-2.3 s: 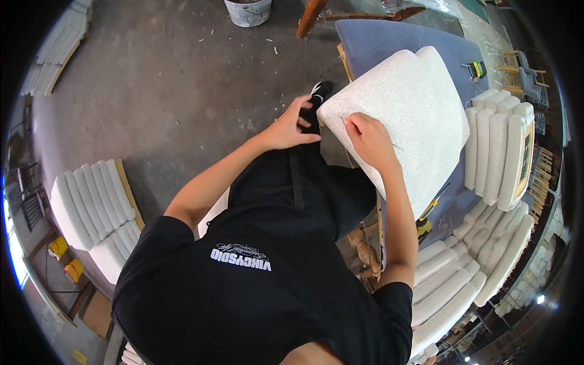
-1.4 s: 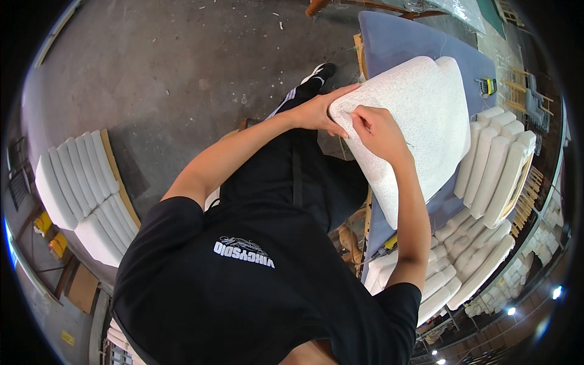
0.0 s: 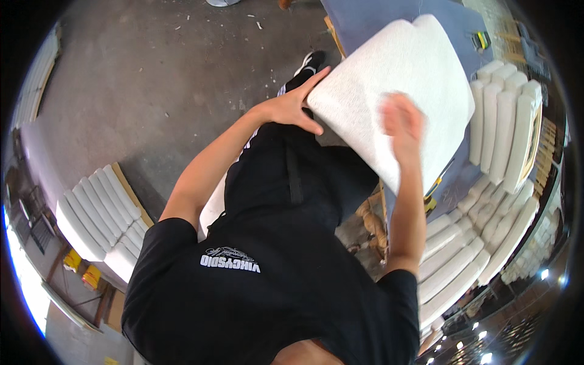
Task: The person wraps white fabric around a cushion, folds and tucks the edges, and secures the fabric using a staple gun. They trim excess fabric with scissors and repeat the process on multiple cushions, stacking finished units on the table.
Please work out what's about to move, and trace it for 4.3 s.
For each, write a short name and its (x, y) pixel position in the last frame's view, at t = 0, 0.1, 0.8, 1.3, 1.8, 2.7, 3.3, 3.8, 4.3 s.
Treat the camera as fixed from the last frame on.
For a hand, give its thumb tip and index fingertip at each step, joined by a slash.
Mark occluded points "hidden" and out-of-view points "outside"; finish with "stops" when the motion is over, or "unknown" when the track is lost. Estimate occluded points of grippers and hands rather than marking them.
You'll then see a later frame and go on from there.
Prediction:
white upholstered seat cushion: (397, 99) (390, 101) (433, 101) (405, 107) (395, 104) (396, 101) (397, 102) (394, 98) (399, 92)
long thin metal needle: hidden hidden hidden (391, 143) (384, 144) (382, 143) (375, 143) (391, 113) (366, 83)
left hand: (323, 130)/(333, 72) (314, 121)/(316, 68) (373, 137)/(352, 99) (316, 149)/(317, 135) (349, 149)/(350, 103) (353, 150)/(351, 112) (356, 146)/(353, 109) (348, 146)/(353, 104) (350, 149)/(355, 101)
right hand: (389, 104)/(381, 103) (453, 119)/(444, 121) (502, 148)/(494, 145) (372, 134)/(373, 137) (357, 135)/(363, 137) (355, 132)/(360, 135) (348, 131)/(353, 135) (364, 95)/(368, 100) (329, 73)/(336, 74)

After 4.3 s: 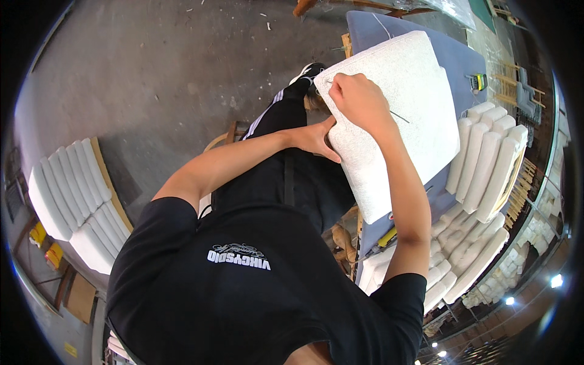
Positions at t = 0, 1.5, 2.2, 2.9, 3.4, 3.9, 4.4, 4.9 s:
white upholstered seat cushion: (394, 114) (394, 113) (392, 121) (396, 119) (398, 131) (511, 142) (518, 167) (512, 159)
long thin metal needle: (369, 101) (355, 92) hidden hidden hidden hidden hidden hidden
left hand: (340, 161)/(352, 116) (343, 160)/(356, 125) (292, 99)/(293, 96) (337, 47)/(339, 41) (393, 59)/(371, 56) (485, 87)/(470, 81) (486, 162)/(483, 163) (530, 110)/(513, 96)
right hand: (337, 86)/(342, 88) (323, 83)/(327, 85) (427, 211)/(431, 211) (398, 193)/(396, 188) (429, 178)/(415, 175) (551, 181)/(543, 177) (512, 169)/(515, 169) (507, 199)/(494, 208)

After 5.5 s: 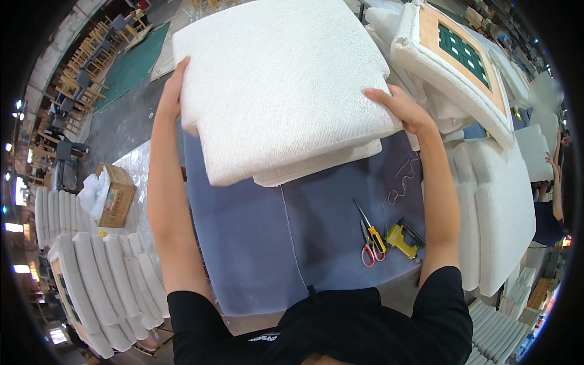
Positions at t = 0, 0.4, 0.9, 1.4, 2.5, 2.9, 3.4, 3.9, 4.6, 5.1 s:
white upholstered seat cushion: (283, 82) (291, 69) stops
white upholstered seat cushion: (506, 210) (506, 210) (506, 210) (500, 211) (451, 251) (421, 257) (256, 302) (258, 327) (316, 344) (309, 344)
left hand: (192, 57)/(196, 70) (175, 146)/(179, 145) (295, 271)/(299, 271) (357, 257)/(360, 257) (411, 238)/(404, 224) (334, 287)/(319, 248) (168, 321)/(160, 291) (185, 338)/(179, 316) outside/(271, 354) outside/(271, 364)
right hand: (363, 92)/(365, 92) (396, 113)/(388, 116) (373, 228)/(370, 230) (511, 262)/(507, 261) (494, 271)/(490, 267) (462, 300)/(471, 287) (317, 315)/(333, 276) (324, 320)/(330, 288) (329, 333)/(334, 331) (336, 331)/(327, 333)

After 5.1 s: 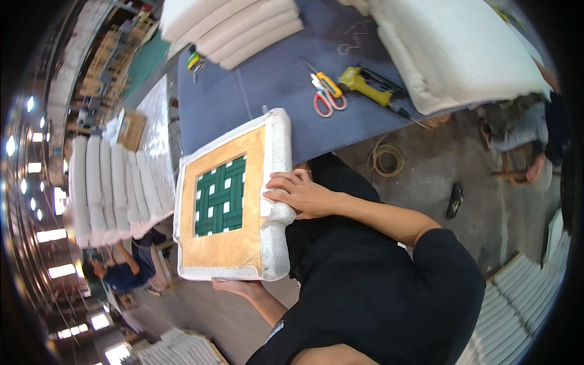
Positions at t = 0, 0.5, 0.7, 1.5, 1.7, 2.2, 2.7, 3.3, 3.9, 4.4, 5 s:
white upholstered seat cushion: (230, 196) (241, 199) (226, 203) (234, 154) (234, 148) (219, 148) (220, 150) (210, 162) (193, 175) (188, 155) (179, 167)
yellow-handled screwdriver: (325, 80) (325, 80) (325, 80) (325, 80) (325, 80) (310, 78) (333, 65) (250, 108) (267, 125) (230, 112) (230, 124)
left hand: (211, 272)/(213, 252) (225, 260)/(232, 249) (236, 259)/(242, 247) (222, 211)/(233, 200) (221, 210)/(231, 200) (229, 201)/(243, 194) (234, 200)/(238, 197) (218, 228)/(232, 212) (186, 225)/(194, 212) (155, 208)/(167, 196) (152, 202)/(166, 188)
right hand: (295, 214)/(267, 197) (274, 152)/(285, 148) (247, 154)/(263, 136) (283, 116)/(290, 118) (281, 112)/(289, 116) (306, 88)/(311, 76) (333, 70)/(338, 64) (242, 127)/(256, 118) (258, 135)/(261, 136) (219, 126)/(225, 126) (223, 126)/(225, 128)

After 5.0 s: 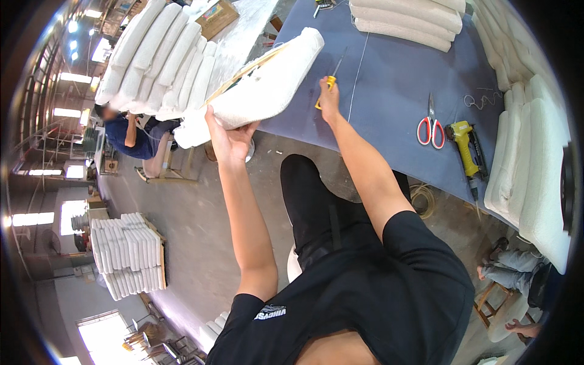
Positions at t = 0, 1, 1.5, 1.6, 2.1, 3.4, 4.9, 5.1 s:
white upholstered seat cushion: (255, 87) (238, 93) (242, 88) (236, 94) (241, 92) (316, 95) (321, 100) (321, 100)
yellow-handled screwdriver: (330, 82) (280, 147) (283, 153) (274, 162) (277, 148) (416, 114) (414, 189) (415, 187)
left hand: (210, 105)/(229, 99) (200, 95)/(223, 92) (200, 94)/(221, 93) (198, 96)/(218, 96) (202, 97)/(220, 97) (355, 170)/(354, 168) (380, 146)/(385, 139) (378, 142)/(384, 135)
right hand: (320, 78)/(319, 82) (278, 140)/(273, 144) (280, 156)/(290, 161) (277, 162)/(287, 166) (280, 153)/(289, 156) (400, 119)/(405, 120) (413, 202)/(420, 189) (416, 200)/(422, 189)

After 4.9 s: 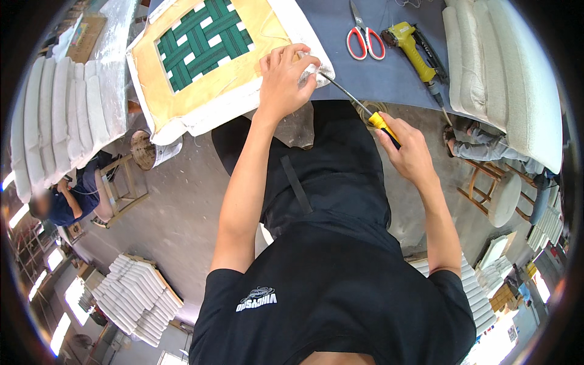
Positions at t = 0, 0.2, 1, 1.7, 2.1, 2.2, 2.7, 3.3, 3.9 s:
yellow-handled screwdriver: (376, 120) (376, 116) (358, 125) (370, 121) (368, 121) (363, 123) (360, 124) (377, 134) (384, 106)
left hand: (314, 76)/(318, 67) (310, 73)/(315, 62) (246, 56)/(247, 39) (307, 91)/(319, 79) (308, 91)/(318, 79) (310, 92)/(319, 79) (309, 92)/(318, 79) (294, 105)/(296, 85) (207, 198)/(201, 189)
right hand: (379, 132)/(382, 114) (382, 130)/(385, 114) (366, 130)/(351, 132) (370, 129)/(366, 127) (370, 126)/(357, 140) (364, 130)/(360, 138) (365, 126)/(358, 139) (374, 133)/(363, 147) (375, 117)/(371, 116)

